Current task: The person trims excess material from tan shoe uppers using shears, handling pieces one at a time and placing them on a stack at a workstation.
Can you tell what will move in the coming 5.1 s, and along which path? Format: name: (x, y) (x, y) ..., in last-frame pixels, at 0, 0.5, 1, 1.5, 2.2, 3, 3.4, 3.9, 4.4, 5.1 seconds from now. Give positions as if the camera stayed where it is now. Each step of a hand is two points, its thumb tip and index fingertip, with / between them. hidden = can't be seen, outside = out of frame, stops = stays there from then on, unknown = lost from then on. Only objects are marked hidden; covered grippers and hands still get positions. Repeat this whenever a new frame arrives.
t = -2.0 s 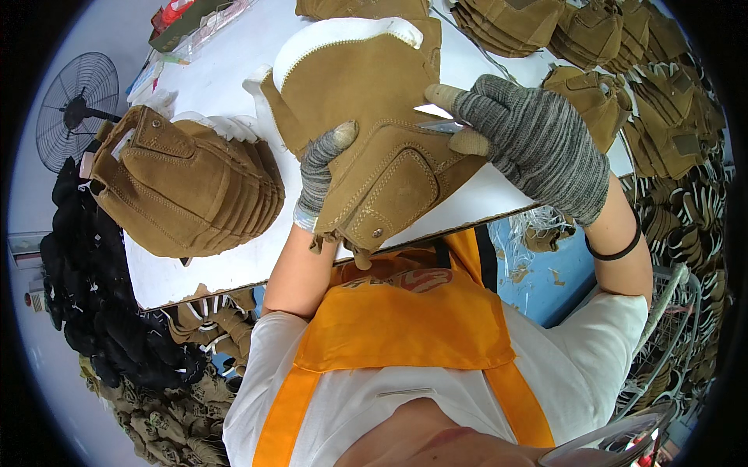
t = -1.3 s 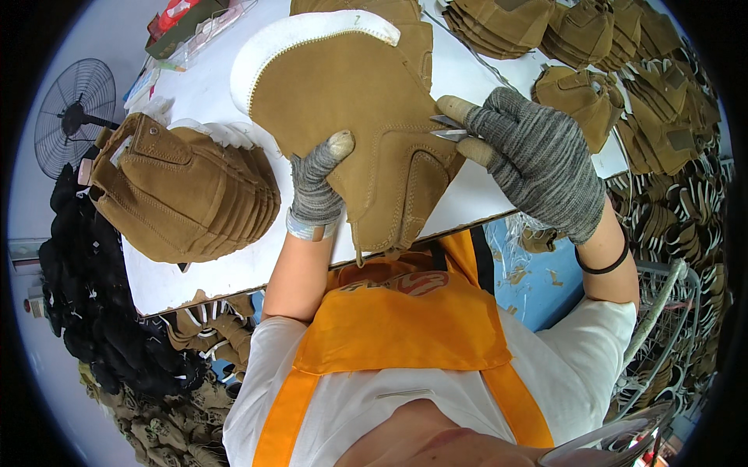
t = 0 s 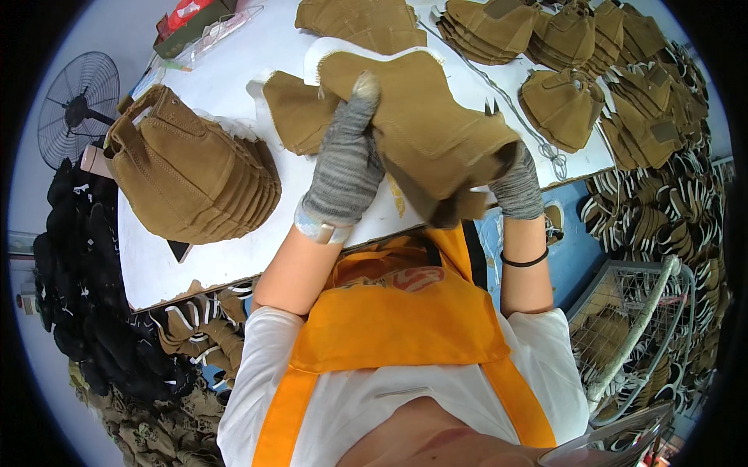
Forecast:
tan shoe upper: (421, 126) (448, 127) (354, 135) (153, 100) (155, 122) (174, 149) (163, 134) stops
tan shoe upper: (298, 111) (298, 111) (298, 111) (298, 111) (298, 111) (298, 111) (298, 111) (328, 114) (349, 111) (359, 115)
pink-handled thread snips: (493, 112) hidden hidden hidden outside (311, 26) (425, 114) (411, 109) (411, 132) (562, 197)
left hand: (373, 89)/(389, 78) (393, 125)/(388, 83) (240, 193)/(226, 104) (98, 168)/(97, 142) (84, 123)/(72, 80) (149, 149)/(125, 122) (206, 235)/(162, 194) (283, 163)/(292, 160) (317, 140)/(321, 140) (325, 148)/(330, 141)
right hand: (483, 127)/(472, 121) (462, 154)/(467, 126) (433, 95)/(409, 98) (206, 70)/(207, 75) (189, 29)/(192, 22) (289, 32)/(286, 15) (399, 117)/(403, 107) (383, 117)/(401, 100) (402, 136)/(415, 138) (549, 188)/(552, 177)

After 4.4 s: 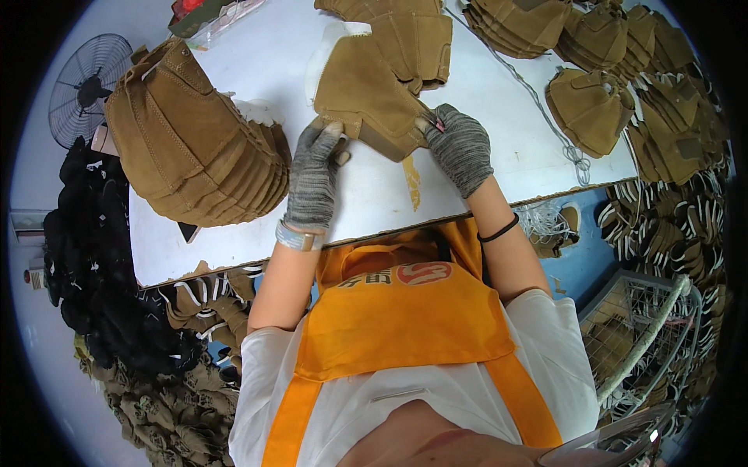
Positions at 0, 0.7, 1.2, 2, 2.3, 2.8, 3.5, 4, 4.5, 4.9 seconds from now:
tan shoe upper: (368, 96) (376, 100) (391, 105) (396, 97) (384, 83) (374, 80) (385, 93) (382, 89) (373, 90) (348, 77)
pink-handled thread snips: (434, 121) (584, 205) (475, 147) (529, 106) (497, 115) (494, 116) (477, 121) (491, 107) (470, 121) (426, 95)
left hand: (333, 124)/(338, 124) (341, 132)/(347, 126) (354, 149)/(356, 129) (370, 105)/(381, 81) (357, 111)/(364, 80) (348, 112)/(351, 78) (345, 108)/(366, 86) (338, 112)/(359, 85) (315, 101)/(352, 79) (294, 90)/(332, 60)
right hand: (424, 125)/(437, 128) (572, 194)/(576, 183) (441, 144)/(454, 135) (511, 101)/(487, 81) (483, 116)/(467, 118) (469, 118)/(458, 111) (456, 120)/(462, 115) (467, 97)/(454, 122) (437, 117)/(423, 124) (392, 96)/(380, 96)

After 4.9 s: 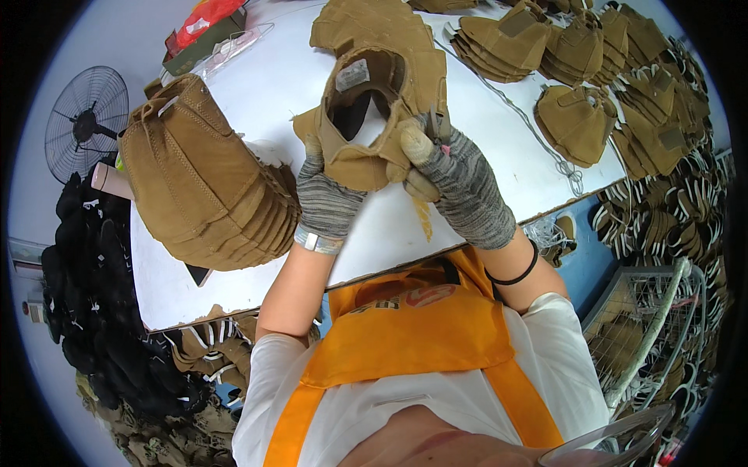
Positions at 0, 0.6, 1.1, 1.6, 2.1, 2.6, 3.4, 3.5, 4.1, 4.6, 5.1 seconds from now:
tan shoe upper: (362, 119) (370, 135) (382, 120) (395, 119) (211, 15) (94, 76) (146, 132) (146, 132) (166, 154) (179, 160) (163, 178)
pink-handled thread snips: (441, 135) (496, 150) (494, 152) (496, 142) hidden hidden hidden hidden hidden (257, 136) (478, 149)
stack of nested tan shoe uppers: (208, 181) (208, 181) (208, 181) (208, 181) (208, 181) (208, 181) (208, 181) (208, 181) (208, 181) (207, 185) (202, 198)
left hand: (309, 133)/(343, 102) (315, 135)/(350, 111) (349, 132)/(366, 110) (354, 133)/(378, 113) (103, 103)/(132, 51) (72, 151)/(55, 107) (90, 177)/(71, 139) (75, 152)/(56, 111) (157, 169)/(160, 128) (156, 206)/(146, 163) (157, 146)/(128, 86)
right hand: (412, 139)/(396, 138) (480, 144)/(455, 159) (463, 145)/(457, 166) (480, 144)/(458, 146) outside/(288, 3) (185, 4)/(188, 14) (222, 17)/(230, 14) outside (171, 67)/(160, 75) (230, 157)/(248, 142) (480, 151)/(476, 133)

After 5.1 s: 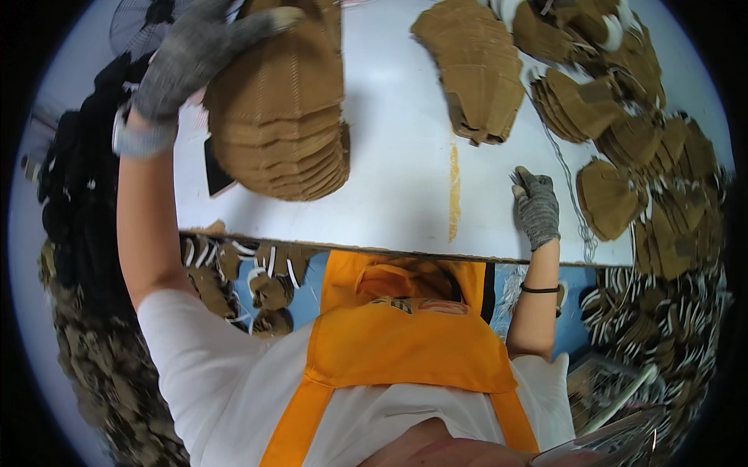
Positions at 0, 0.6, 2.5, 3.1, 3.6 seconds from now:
tan shoe upper: (278, 58) (266, 84) (318, 43) (328, 47) (329, 44)
stack of nested tan shoe uppers: (280, 105) (273, 131) (299, 124) stops
left hand: (280, 32)/outside (253, 75)/(245, 7) (263, 80)/(271, 62) (276, 69)/(280, 67) (270, 79)/(278, 69)
right hand: (519, 186)/(522, 169) (394, 197)/(386, 185) (346, 208)/(356, 153) (334, 215)/(329, 168) (330, 198)/(331, 161)

